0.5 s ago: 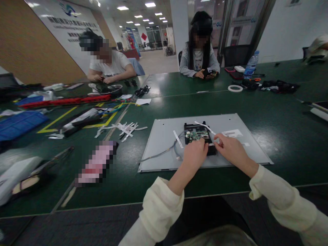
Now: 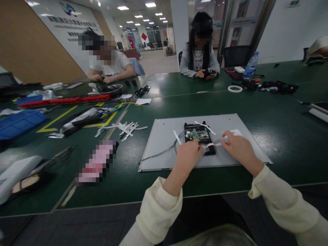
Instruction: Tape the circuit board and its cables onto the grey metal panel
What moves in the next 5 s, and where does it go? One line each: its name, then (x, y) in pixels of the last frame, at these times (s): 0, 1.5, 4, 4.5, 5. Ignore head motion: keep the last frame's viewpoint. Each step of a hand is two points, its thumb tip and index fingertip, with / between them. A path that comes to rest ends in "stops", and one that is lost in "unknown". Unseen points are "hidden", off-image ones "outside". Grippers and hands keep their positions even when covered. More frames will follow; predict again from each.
grey metal panel: (202, 141) (240, 122) (257, 118) stops
circuit board in black bracket with cables: (197, 135) (197, 135) hidden (249, 102) (223, 116)
white tape strip: (177, 137) (177, 137) (177, 137) (179, 134) (180, 131)
white tape strip: (205, 126) (205, 126) hidden (267, 104) (235, 109)
left hand: (201, 146)/(197, 146) (197, 144)/(195, 148) (195, 136)/(192, 140) (194, 136)/(192, 140) (186, 123)/(186, 125)
right hand: (224, 141)/(224, 137) (219, 126)/(224, 117) unknown

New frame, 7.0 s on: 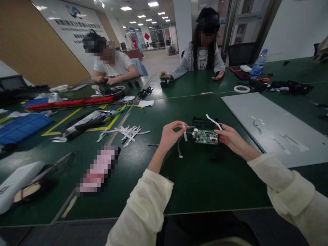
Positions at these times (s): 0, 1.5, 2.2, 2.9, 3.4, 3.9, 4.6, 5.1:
circuit board in black bracket with cables: (206, 137) (203, 143) (203, 144) (201, 144) (201, 145) (202, 145) (205, 143) (205, 143)
white tape strip: (256, 124) (256, 124) (256, 124) (256, 124) (257, 122) (246, 109) (169, 144) (169, 143)
white tape strip: (185, 133) (182, 150) (182, 149) (182, 150) (181, 151) (181, 152) (182, 156) (182, 156)
white tape strip: (214, 122) (204, 126) (204, 125) (206, 130) stops
left hand: (187, 129)/(187, 126) (189, 135)/(190, 130) (189, 135)/(189, 129) (188, 136)/(189, 132) (188, 136)/(189, 132) (188, 136)/(189, 133) (185, 137)/(188, 135) (185, 139)/(188, 134)
right hand: (215, 132)/(215, 127) (214, 131)/(215, 132) (214, 132)/(217, 134) (259, 117)/(263, 117) (262, 120)/(261, 123) (253, 110)/(251, 111) (175, 146)/(170, 145) (176, 148)/(171, 144)

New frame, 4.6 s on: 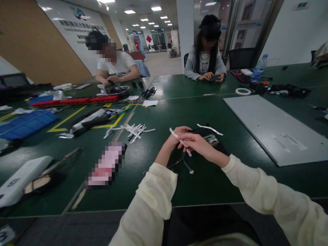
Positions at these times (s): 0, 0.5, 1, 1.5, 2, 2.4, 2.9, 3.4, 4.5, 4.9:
grey metal panel: (271, 126) (271, 126) (271, 126) (271, 126) (272, 125) (262, 128) (247, 138) (225, 147) (208, 145) (208, 145)
circuit board in black bracket with cables: (209, 140) (209, 140) (208, 141) (206, 142) (206, 141) (205, 137) (200, 131) (201, 134) (208, 143) (207, 142)
white tape strip: (178, 137) (177, 137) (177, 136) (177, 135) (177, 135) (175, 132) (167, 129) (169, 130) (181, 144) (181, 149)
white tape strip: (188, 151) (188, 151) (187, 149) (187, 147) (187, 148) (184, 144) (180, 140) (179, 141) (187, 150) hidden
white tape strip: (210, 128) (209, 129) (209, 129) (209, 128) (210, 127) (209, 123) (206, 115) (208, 118) (213, 131) (213, 131)
right hand: (182, 141)/(176, 140) (183, 143)/(177, 140) (189, 136)/(183, 125) (242, 120)/(247, 118) (238, 124)/(241, 118) (232, 132)/(229, 123) (227, 156)/(219, 144) (230, 188)/(212, 178) (223, 131)/(218, 123) (221, 132)/(217, 124)

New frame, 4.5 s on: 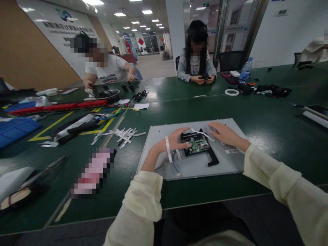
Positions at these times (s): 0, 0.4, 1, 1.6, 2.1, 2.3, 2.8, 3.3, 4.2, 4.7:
white tape strip: (168, 148) (169, 153) (168, 152) (169, 152) (168, 151) (169, 151) (182, 144) (187, 145) (163, 145) (162, 143)
white tape strip: (177, 153) hidden hidden hidden hidden hidden hidden hidden (179, 148) (178, 146)
left hand: (190, 146)/(190, 128) (187, 160)/(191, 133) (186, 158)/(191, 133) (187, 155)/(193, 134) (186, 154)/(192, 133) (185, 154)/(191, 132) (194, 130)/(196, 124) (196, 132)/(198, 128) (183, 138)/(183, 141) (178, 135)/(179, 136)
right hand: (212, 133)/(208, 125) (211, 133)/(207, 126) (211, 133)/(207, 127) (210, 133)/(205, 128) (210, 132)/(205, 129) (210, 132)/(205, 129) (214, 132)/(208, 133) (214, 136)/(211, 140) stops

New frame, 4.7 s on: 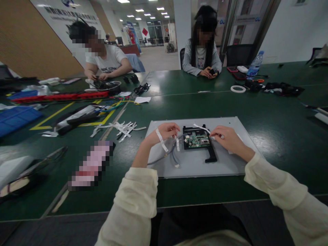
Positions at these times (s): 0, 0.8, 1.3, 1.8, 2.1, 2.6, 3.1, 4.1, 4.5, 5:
white tape strip: (161, 139) (159, 143) (161, 140) (162, 141) (162, 142) (162, 142) (162, 141) (159, 146) stops
left hand: (178, 132)/(180, 133) (173, 139)/(178, 136) (172, 134)/(176, 133) (171, 136)/(176, 134) (172, 137)/(176, 136) (172, 138)/(176, 137) (173, 135)/(176, 135) (175, 150)/(168, 152) (172, 148)/(168, 149) (174, 149)/(169, 149)
right hand: (215, 136)/(211, 138) (215, 135)/(210, 136) (184, 158)/(184, 156) (183, 143)/(180, 141) (181, 150)/(179, 145) (180, 150)/(181, 151) (185, 139)/(183, 140) (185, 139)/(183, 140) (181, 151)/(178, 152) (182, 151)/(180, 144)

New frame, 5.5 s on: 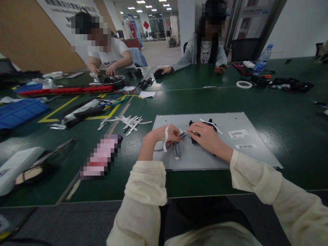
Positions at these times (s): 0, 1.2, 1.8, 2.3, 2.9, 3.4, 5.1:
white tape strip: (166, 138) (164, 137) (169, 128) (182, 129) (220, 140) (220, 143) (219, 146)
left hand: (183, 143)/(176, 142) (183, 142)/(171, 144) (182, 113)/(179, 124) (184, 107)/(186, 119) (217, 138)/(214, 144) (215, 144)/(210, 145) (201, 160)/(201, 163)
right hand: (190, 133)/(188, 134) (185, 149)/(183, 150) (194, 132)/(189, 129) (192, 132)/(193, 136) (224, 138)/(225, 142) (224, 142)/(228, 144) unknown

